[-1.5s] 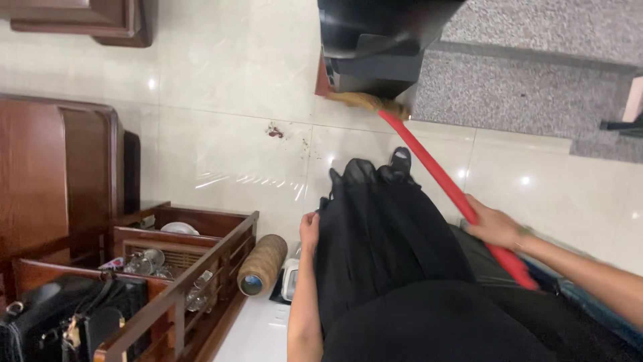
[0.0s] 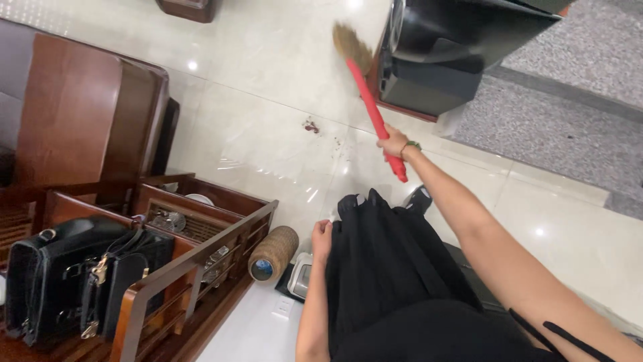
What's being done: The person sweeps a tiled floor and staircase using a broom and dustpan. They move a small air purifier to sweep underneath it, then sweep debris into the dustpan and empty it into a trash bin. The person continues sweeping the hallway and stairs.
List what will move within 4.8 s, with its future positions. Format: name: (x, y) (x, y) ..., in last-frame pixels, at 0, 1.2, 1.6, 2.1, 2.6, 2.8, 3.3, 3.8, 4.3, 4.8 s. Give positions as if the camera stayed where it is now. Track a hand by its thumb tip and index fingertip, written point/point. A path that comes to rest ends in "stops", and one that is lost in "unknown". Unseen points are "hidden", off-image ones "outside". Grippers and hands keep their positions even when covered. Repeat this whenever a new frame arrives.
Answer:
straw broom with red handle: (368, 101) (565, 179) (612, 87) (526, 62) (543, 181) (563, 184) (480, 203) (555, 269) (444, 228) (508, 249)
left hand: (329, 221)/(328, 219) (398, 170)/(394, 168) (410, 173)/(404, 171) (414, 183)/(409, 182) (404, 176)/(401, 174) (391, 181)/(390, 178) (354, 202)/(353, 200) (360, 202)/(360, 200) (351, 207)/(349, 203) (353, 201)/(350, 198)
right hand: (373, 150)/(379, 126) (582, 215)/(567, 211) (610, 147)/(608, 126) (512, 114)/(515, 105) (568, 226)/(564, 215) (588, 240)/(588, 219) (487, 239)/(484, 231) (549, 306)/(552, 305) (453, 278)/(453, 256) (521, 289)/(507, 263)

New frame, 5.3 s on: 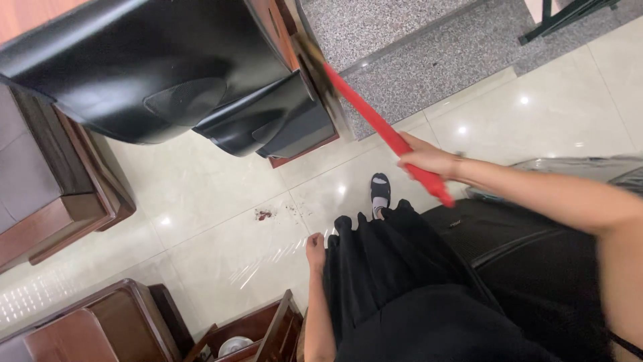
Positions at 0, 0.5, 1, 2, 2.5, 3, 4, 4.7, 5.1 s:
straw broom with red handle: (370, 116) (393, 166) (503, 174) (368, 219) (318, 239) (318, 172) (378, 188) (333, 168) (292, 194)
left hand: (322, 234)/(319, 232) (332, 218)/(330, 216) (332, 228)/(332, 225) (312, 277)/(312, 275) (299, 278)/(299, 277) (310, 268)/(313, 267) (427, 210)/(428, 210) (449, 200)/(450, 199) (408, 221)/(409, 219)
right hand: (396, 164)/(396, 134) (418, 193)/(421, 184) (517, 209)/(518, 207) (421, 273)/(408, 236) (376, 275)/(357, 239) (375, 162)/(365, 152) (377, 158)/(366, 168) (343, 131)/(324, 144) (297, 165)/(285, 180)

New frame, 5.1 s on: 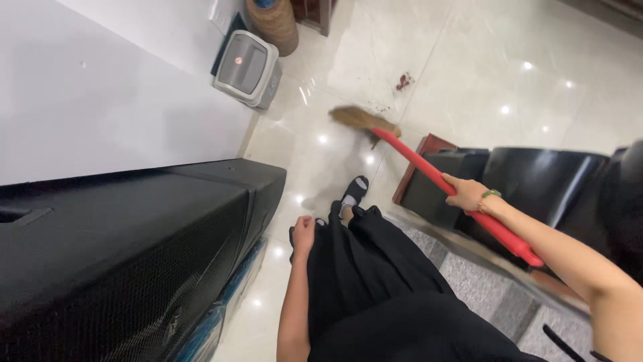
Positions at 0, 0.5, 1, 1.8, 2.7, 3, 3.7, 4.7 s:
straw broom with red handle: (427, 169) (349, 112) (418, 137) (413, 126) (386, 122) (371, 132) outside (394, 64)
left hand: (312, 219)/(310, 218) (308, 225)/(305, 226) (308, 213)/(304, 215) (301, 211)/(296, 211) (310, 193)/(306, 194) (309, 171)/(305, 172) (292, 123)/(289, 126) (318, 131)/(314, 132)
right hand: (447, 201)/(442, 175) (375, 134)/(376, 120) (443, 172)/(440, 159) (432, 155)/(432, 138) (404, 159)/(403, 146) (390, 162)/(392, 154) (396, 17)/(411, 13) (411, 116)/(411, 109)

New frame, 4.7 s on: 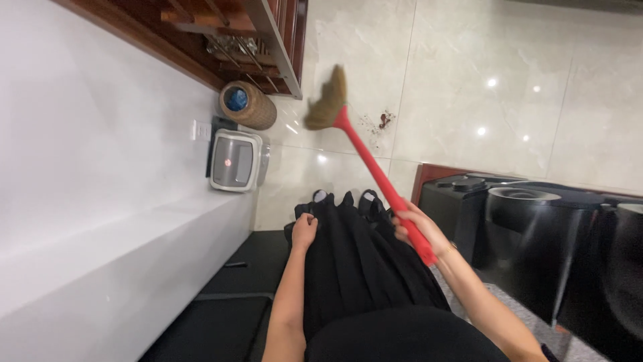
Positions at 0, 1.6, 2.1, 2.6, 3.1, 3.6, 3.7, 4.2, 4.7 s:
straw broom with red handle: (370, 163) (350, 151) (351, 147) (351, 143) (375, 144) (391, 202) (399, 215) (432, 188) (389, 166)
black flexible sheet (makeshift dustpan): (215, 136) (210, 147) (211, 138) (207, 135) (190, 139) (226, 150) (232, 150) (274, 164) (293, 188)
left hand: (317, 219)/(313, 218) (215, 167)/(206, 158) (209, 153)/(211, 155) (202, 151)/(203, 153) (196, 154)/(199, 156) (218, 180)/(222, 182) (223, 181)/(226, 181) (253, 195)/(250, 190) (274, 219)/(273, 213)
right hand: (399, 213)/(397, 197) (395, 188)/(396, 193) unknown

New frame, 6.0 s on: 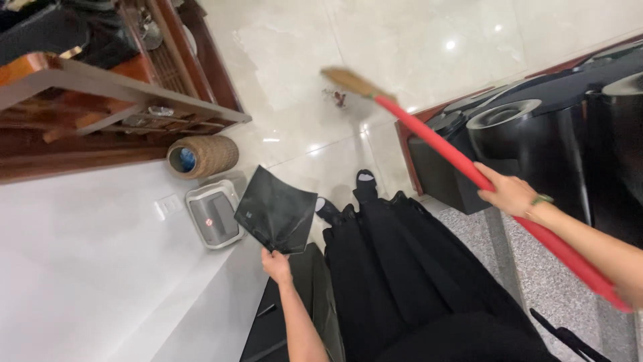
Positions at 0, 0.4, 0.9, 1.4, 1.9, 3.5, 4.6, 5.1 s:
straw broom with red handle: (442, 148) (404, 147) (387, 101) (424, 149) (437, 136) (388, 171) hidden hidden
black flexible sheet (makeshift dustpan): (275, 209) (280, 205) (283, 210) (287, 210) (310, 185) (314, 162) (305, 142) (290, 139)
left hand: (273, 254)/(267, 243) (277, 247)/(267, 241) (283, 251)/(280, 243) (290, 253)/(286, 245) (310, 220)/(304, 211) (318, 195)/(313, 186) (308, 185)/(301, 179) (301, 191)/(291, 184)
right hand: (480, 193)/(475, 163) (406, 172)/(405, 159) (403, 134)/(400, 109) (456, 183)/(445, 160) (446, 164)/(457, 147) (445, 235)/(440, 206) unknown

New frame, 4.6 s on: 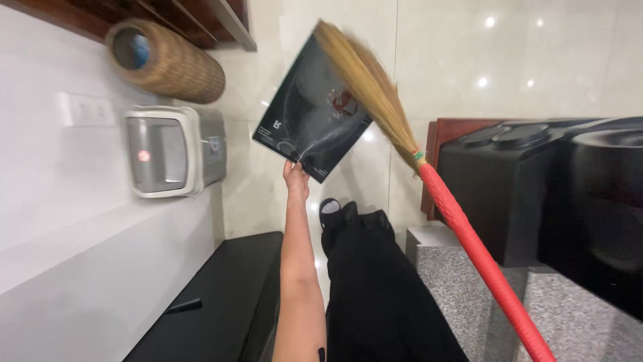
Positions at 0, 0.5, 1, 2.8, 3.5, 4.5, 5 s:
straw broom with red handle: hidden hidden (540, 239) (288, 104) (261, 114) (245, 116) (249, 113)
black flexible sheet (makeshift dustpan): (316, 106) (302, 84) (248, 105) (229, 174) (182, 179) (171, 169) (182, 159)
left hand: (300, 162)/(294, 152) (290, 163)/(280, 148) (272, 202)/(259, 196) (296, 184)/(294, 180) (234, 188)/(223, 190) (221, 174)/(210, 182) (211, 186)/(206, 183)

